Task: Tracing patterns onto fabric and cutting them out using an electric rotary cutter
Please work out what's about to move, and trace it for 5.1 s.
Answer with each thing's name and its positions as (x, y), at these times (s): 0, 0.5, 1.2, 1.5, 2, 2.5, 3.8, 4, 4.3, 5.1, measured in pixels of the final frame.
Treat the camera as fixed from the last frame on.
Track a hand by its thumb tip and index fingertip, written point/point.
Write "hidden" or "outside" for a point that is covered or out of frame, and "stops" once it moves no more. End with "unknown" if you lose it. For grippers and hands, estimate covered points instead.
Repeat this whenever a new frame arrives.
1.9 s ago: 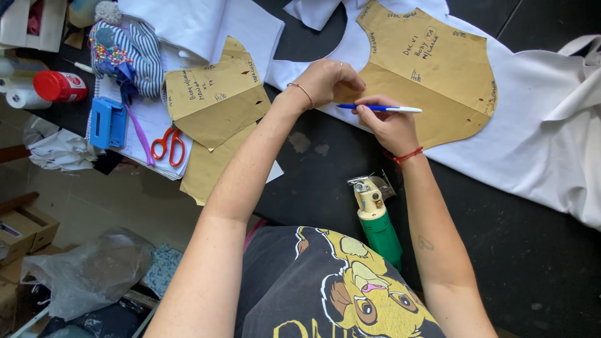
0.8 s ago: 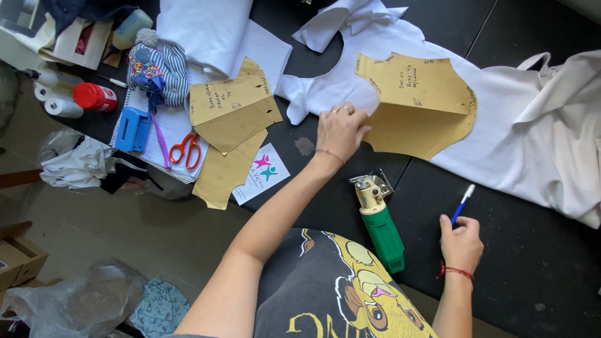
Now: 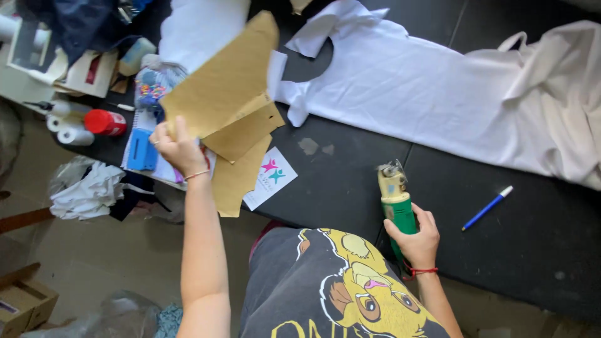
brown paper pattern piece: (221, 80) (208, 90) stops
green electric rotary cutter: (398, 207) (415, 202) (403, 173) (408, 164) (421, 157) (449, 154) (488, 127) (491, 123) (493, 114) (474, 76)
left hand: (181, 120)/(173, 120) (367, 143)/(381, 124) (392, 134)/(406, 116) (391, 134)/(405, 115) (391, 133)/(405, 113) (391, 132)/(405, 113) (394, 129)/(405, 116) stops
right hand: (390, 224)/(409, 206) (396, 197)/(416, 190) (391, 145)/(407, 158) (392, 131)/(409, 146) (410, 125)/(422, 138) (439, 129)/(450, 140) (476, 123)/(486, 115) (481, 120)/(488, 110) (485, 113)/(490, 101) (465, 77)/(473, 67)

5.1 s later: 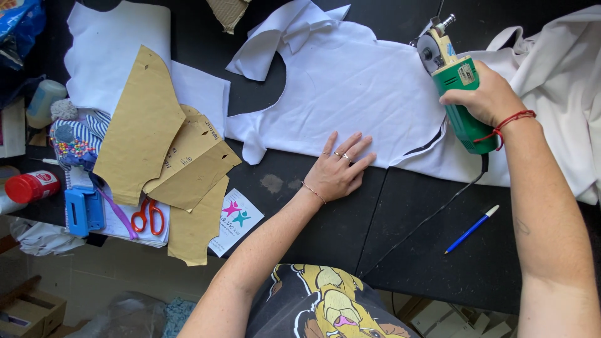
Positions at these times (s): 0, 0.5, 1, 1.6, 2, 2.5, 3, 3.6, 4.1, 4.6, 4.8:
green electric rotary cutter: (456, 86) (431, 161) (427, 180) (407, 171) (382, 165) (357, 166) (355, 183) (353, 163) (332, 147) (317, 184) (304, 186)
left hand: (362, 169)/(373, 156) (316, 179)/(312, 152) (304, 179)/(294, 152) (302, 178)/(293, 155) (301, 178)/(291, 156) (300, 178)/(288, 156) (297, 178)/(294, 156) (297, 177)/(294, 156) (298, 178)/(293, 158) (264, 153)/(257, 132) (265, 153)/(258, 133)
right hand: (444, 99)/(454, 82) (444, 192)/(440, 157) (441, 211)/(436, 180) (419, 199)/(414, 167) (393, 192)/(389, 161) (365, 193)/(368, 161) (345, 204)/(362, 178) (344, 187)/(360, 155) (331, 176)/(338, 140) (298, 196)/(321, 173) (283, 195)/(311, 180)

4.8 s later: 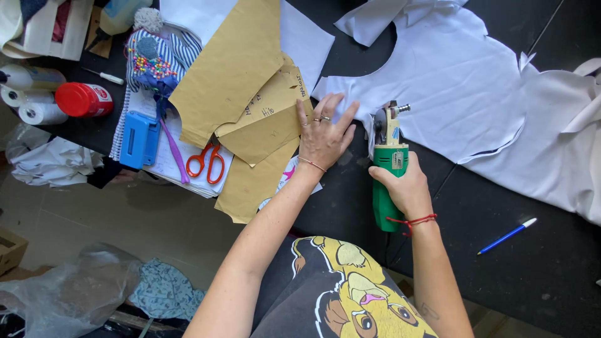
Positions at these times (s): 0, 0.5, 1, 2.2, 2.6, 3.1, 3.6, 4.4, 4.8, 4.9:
green electric rotary cutter: (391, 164) (389, 143) (352, 150) (377, 99) (392, 100) (411, 108) (428, 110) (440, 74) (424, 79) (406, 94)
left hand: (354, 123)/(357, 101) (351, 116)/(355, 103) (344, 86)/(346, 85) (346, 71)/(346, 69) (345, 76)/(345, 72) (345, 74)/(344, 72) (345, 73)/(343, 71) (344, 73)/(343, 71) (377, 3)/(374, 6) (382, 0)/(384, 5)
right hand: (370, 169)/(394, 160) (366, 141)/(393, 136) (335, 134)/(358, 149) (365, 68)/(376, 104) (378, 75)/(388, 104) (401, 98)/(410, 105) (415, 108)/(426, 104) (425, 81)/(436, 78) (408, 80)/(421, 79) (397, 84)/(408, 92)

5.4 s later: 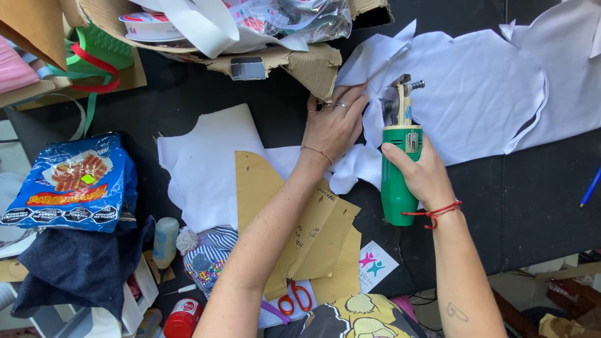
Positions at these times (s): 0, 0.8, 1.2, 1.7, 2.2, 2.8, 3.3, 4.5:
green electric rotary cutter: (401, 150) (407, 96) (409, 83) (428, 179) (553, 241) outside (569, 277) (548, 263)
white fabric piece: (470, 94) (470, 94) (470, 94) (470, 94) (470, 94) (496, 198) (476, 259) (510, 307)
left hand: (359, 109)/(368, 94) (358, 110)/(367, 96) (357, 111)/(367, 96) (352, 106)/(366, 85) (480, 194)/(476, 190) (479, 254)/(477, 250) (470, 277)/(466, 282) (485, 260)/(503, 254)
right hand: (377, 146)/(398, 142) (376, 90)/(399, 96) (378, 77)/(401, 83) (411, 184)/(421, 171) (542, 249)/(545, 233) outside (563, 293)/(559, 262) (538, 275)/(545, 253)

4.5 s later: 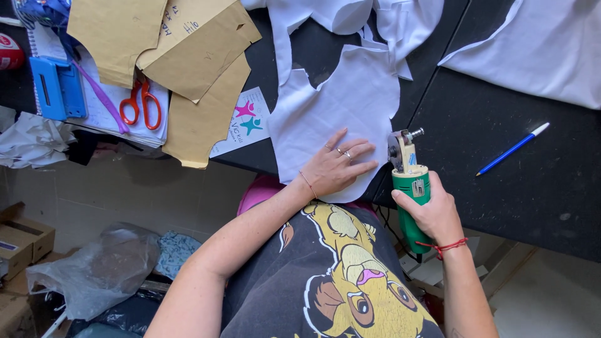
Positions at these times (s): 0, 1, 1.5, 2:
green electric rotary cutter: (410, 188) (408, 140) (429, 126) (415, 122)
left hand: (358, 167)/(376, 163) (355, 155)/(364, 155) (345, 112)/(356, 99) (345, 111)/(358, 92)
right hand: (394, 193)/(414, 182) (388, 143)/(413, 134) (417, 144)/(430, 121) (400, 138)/(417, 119)

